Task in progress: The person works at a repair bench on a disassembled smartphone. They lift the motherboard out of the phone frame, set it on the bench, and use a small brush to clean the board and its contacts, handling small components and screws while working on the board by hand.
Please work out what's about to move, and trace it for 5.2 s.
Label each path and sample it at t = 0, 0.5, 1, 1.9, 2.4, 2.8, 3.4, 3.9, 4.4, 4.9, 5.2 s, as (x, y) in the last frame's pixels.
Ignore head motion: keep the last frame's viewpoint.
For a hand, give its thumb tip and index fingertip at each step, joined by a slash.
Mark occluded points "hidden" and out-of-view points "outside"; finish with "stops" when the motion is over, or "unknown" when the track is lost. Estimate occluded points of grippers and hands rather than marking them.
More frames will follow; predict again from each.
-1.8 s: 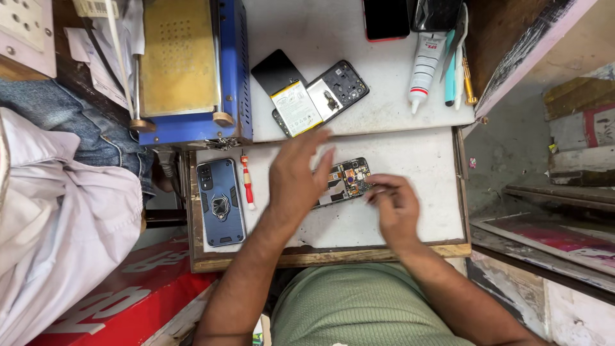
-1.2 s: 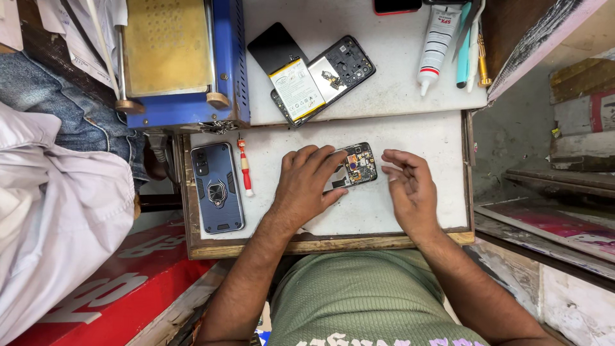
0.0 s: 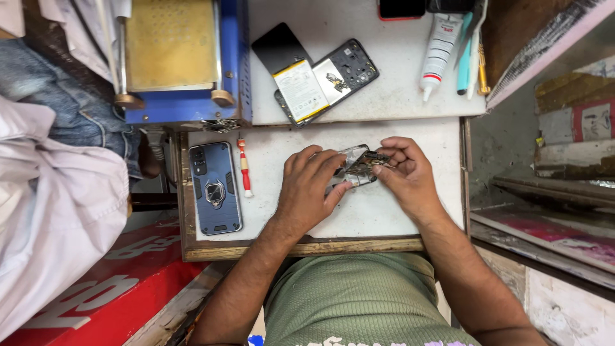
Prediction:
phone motherboard: (366, 163) (349, 165) (339, 161) (355, 158) (357, 155) (352, 161) (358, 161) (360, 164) (357, 166) stops
left hand: (350, 189)/(343, 156) (341, 175)/(336, 162) (337, 172)/(327, 155) (336, 174)/(335, 166) (329, 147)/(325, 144) (337, 155)/(339, 134) (346, 175)/(338, 153) (345, 168)/(348, 153) (346, 162)/(343, 156) (339, 164)/(338, 143) (339, 164)/(340, 146)
right hand: (376, 170)/(382, 145) (352, 186)/(355, 152) (351, 180)/(352, 151) (360, 170)/(368, 143) (364, 164)/(375, 134) (361, 171)/(372, 134) (368, 169)/(373, 135) (365, 171)/(371, 137) stops

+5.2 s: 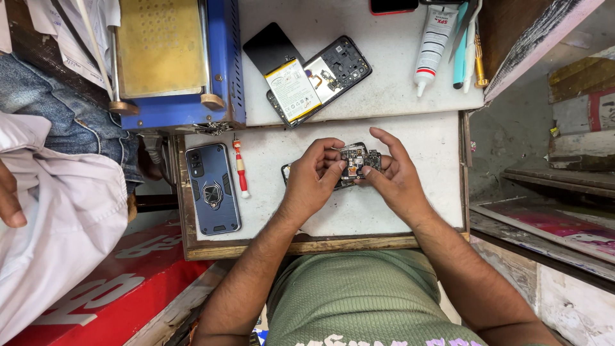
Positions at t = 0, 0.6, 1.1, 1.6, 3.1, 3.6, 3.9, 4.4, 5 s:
phone motherboard: (358, 161) (358, 161) (358, 162) (357, 158) (365, 155) (366, 155) (370, 151) (371, 151) (403, 154)
left hand: (342, 164)/(342, 145) (343, 170)/(349, 164) (344, 171)/(347, 166) (348, 172)/(348, 160) (350, 170)/(342, 155) (350, 167)/(343, 157) (350, 165)/(349, 151) (352, 166)/(348, 158) (344, 165)/(345, 154)
right hand: (365, 169)/(372, 131) (364, 167)/(372, 128) (362, 167)/(370, 126) (364, 165)/(371, 127) (369, 162)/(380, 125) (370, 162)/(381, 127) (373, 159)/(383, 126) (375, 158)/(387, 127) (408, 155)/(412, 136)

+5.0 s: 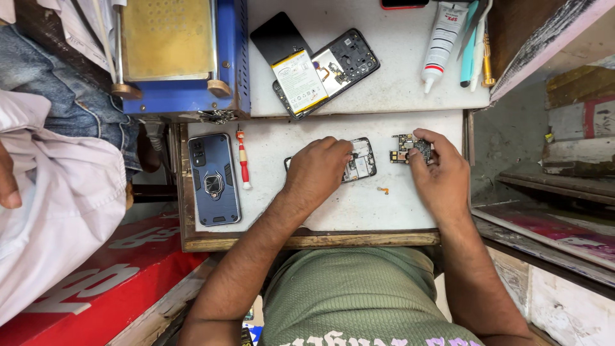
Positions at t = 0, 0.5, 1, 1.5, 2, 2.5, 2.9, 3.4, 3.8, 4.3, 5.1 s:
phone motherboard: (408, 149) (409, 147) (409, 147) (409, 147) (409, 147) (409, 147) (409, 147) (406, 148) (400, 158) (358, 168) (352, 170)
opened phone frame: (341, 162) (341, 162) (341, 162) (341, 162) (341, 162) (341, 162) (325, 167) (330, 157) (326, 162) (330, 159) (330, 156)
small silver camera module: hidden hidden hidden (348, 161) (358, 133) (371, 98) (384, 61) stops
left hand: (348, 159)/(350, 148) (344, 164)/(351, 152) (323, 136)/(328, 138) (356, 170)/(345, 158) (377, 184)/(382, 165) (324, 181)/(324, 170) (309, 194)/(300, 165) (328, 192)/(301, 157) (305, 196)/(302, 174) (333, 197)/(322, 165) (345, 190)/(334, 154)
right hand: (413, 151)/(418, 132) (385, 200)/(388, 189) (388, 175)/(385, 168) (394, 155)/(378, 154) (391, 158)/(367, 159) (397, 74)/(389, 54) (405, 58)/(395, 34) (407, 167)/(411, 138) (411, 160)/(417, 141) (371, 164)/(371, 147) (374, 163)/(370, 145)

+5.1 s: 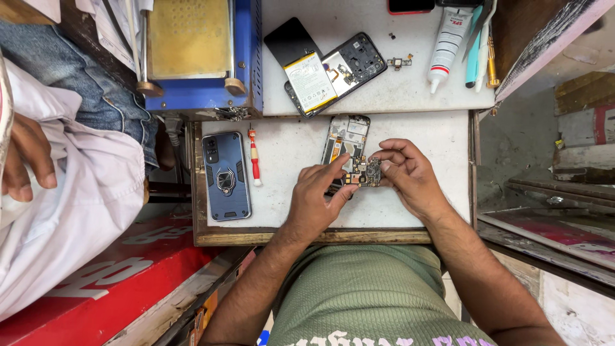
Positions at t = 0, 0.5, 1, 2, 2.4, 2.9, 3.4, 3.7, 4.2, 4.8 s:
phone motherboard: (363, 171) (362, 169) (360, 170) (378, 143) (371, 149) (370, 155) (370, 160) (366, 161) stops
left hand: (356, 190)/(346, 155) (344, 182)/(345, 179) (339, 182)/(340, 179) (218, 125)/(208, 116) (220, 121)/(209, 113) (183, 135)/(172, 127) (330, 172)/(334, 159) (343, 165)/(345, 151) stops
right hand: (385, 164)/(381, 147) (384, 172)/(384, 154) (379, 173)/(379, 156) (371, 148)/(374, 137) (366, 153)/(364, 140) (359, 164)/(360, 149) (357, 170)/(357, 159) (355, 172)/(364, 162) (358, 167)/(360, 156) (355, 167)/(358, 157)

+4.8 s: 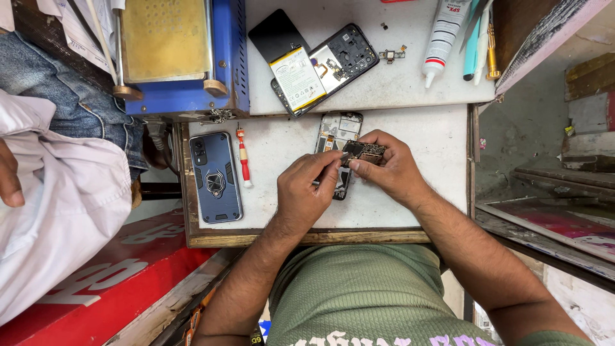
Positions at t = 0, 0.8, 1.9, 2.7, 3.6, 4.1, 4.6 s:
phone motherboard: (363, 154) (360, 153) (366, 131) (352, 148) stops
opened phone frame: (337, 148) (337, 148) (337, 153) (303, 138) stops
left hand: (337, 162)/(338, 151) (340, 168)/(336, 149) (350, 191)/(325, 154) (260, 156)/(245, 142) (260, 163)/(258, 149) (264, 177)/(263, 163) (262, 173)/(259, 161)
right hand: (353, 163)/(356, 152) (355, 163)/(367, 142) (368, 142)/(369, 118) (364, 158)/(358, 133) (406, 52)/(398, 47) outside outside

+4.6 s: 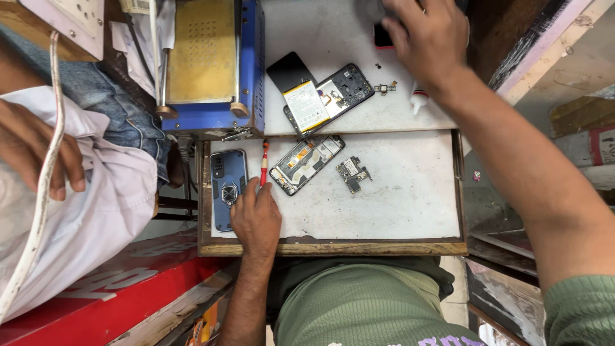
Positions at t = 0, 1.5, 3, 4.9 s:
white toothbrush: hidden (473, 76) (400, 156) (325, 201)
clear plastic spray bottle: (377, 12) (417, 144) (420, 150) (360, 31)
left hand: (268, 196)/(266, 184) (317, 195)/(319, 187) (388, 181)/(402, 165) (317, 223)/(318, 200)
right hand: (390, 24)/(391, 6) (483, 110)/(481, 97) (404, 164)/(428, 133) (351, 25)/(368, 1)

